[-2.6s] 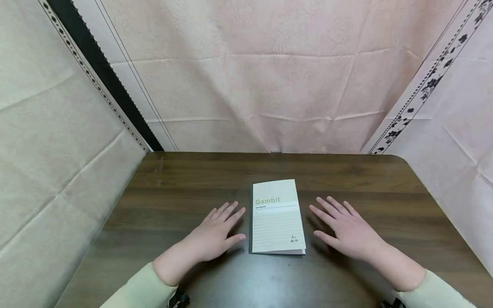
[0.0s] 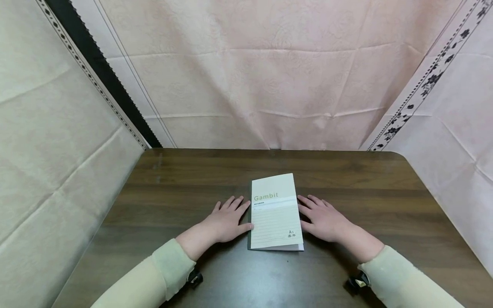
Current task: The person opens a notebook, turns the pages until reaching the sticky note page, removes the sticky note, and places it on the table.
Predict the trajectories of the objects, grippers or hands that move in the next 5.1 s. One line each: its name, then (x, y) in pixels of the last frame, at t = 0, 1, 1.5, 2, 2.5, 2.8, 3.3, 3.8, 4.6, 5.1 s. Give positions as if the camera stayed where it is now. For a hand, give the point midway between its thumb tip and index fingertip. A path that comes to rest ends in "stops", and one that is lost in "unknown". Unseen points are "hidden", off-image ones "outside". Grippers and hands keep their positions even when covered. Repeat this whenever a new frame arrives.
Gambit lined notebook: (275, 213) (276, 222) (276, 223) (274, 219) (266, 216) (261, 215) (254, 214) (249, 214) stops
left hand: (251, 213) (286, 199) (289, 196) (278, 191) (255, 188) (236, 188) (216, 195) (202, 205) (201, 215) (201, 214)

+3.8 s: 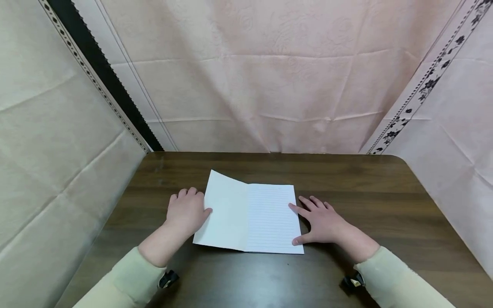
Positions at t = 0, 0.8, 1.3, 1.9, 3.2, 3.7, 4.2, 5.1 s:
left hand: (203, 207) (202, 218) (202, 217) (225, 218) (248, 217) unknown

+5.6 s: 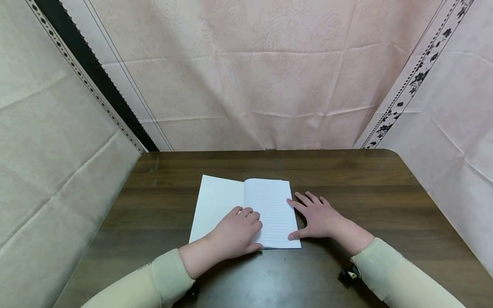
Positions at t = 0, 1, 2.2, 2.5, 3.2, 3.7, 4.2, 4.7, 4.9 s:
Gambit lined notebook: (246, 204) (247, 203) (246, 208) (246, 211) (245, 214) stops
left hand: (257, 238) (257, 239) (246, 239) (240, 238) (214, 229) (200, 227) (198, 226) (193, 228) (191, 230)

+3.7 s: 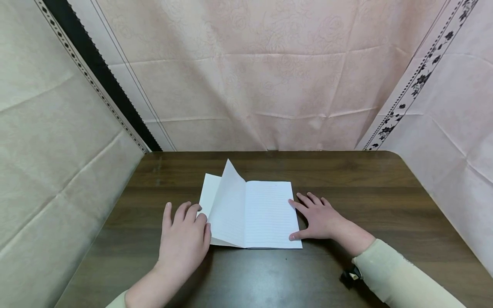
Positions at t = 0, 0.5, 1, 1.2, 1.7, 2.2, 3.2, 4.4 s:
left hand: (202, 226) (200, 225) (195, 227) (193, 228) (191, 238) (190, 243) (193, 239) (244, 217)

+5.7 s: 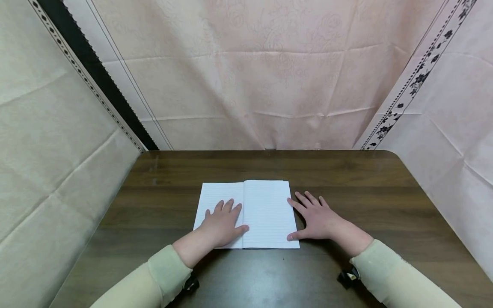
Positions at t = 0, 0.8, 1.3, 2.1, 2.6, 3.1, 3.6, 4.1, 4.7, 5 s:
Gambit lined notebook: (246, 215) (246, 214) (247, 213) (246, 203) (245, 203) (245, 203) (245, 203) (247, 207) (245, 213) (245, 215)

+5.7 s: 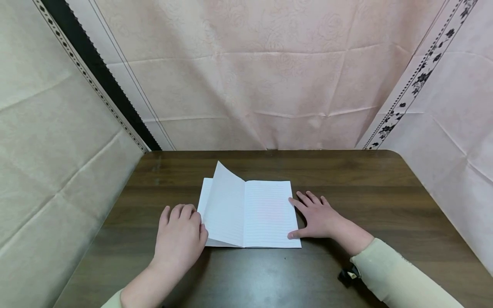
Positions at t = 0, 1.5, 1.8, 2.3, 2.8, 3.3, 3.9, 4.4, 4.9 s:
left hand: (196, 225) (192, 240) (189, 243) (189, 243) (192, 240) (193, 236) (224, 224) (243, 216) (243, 215)

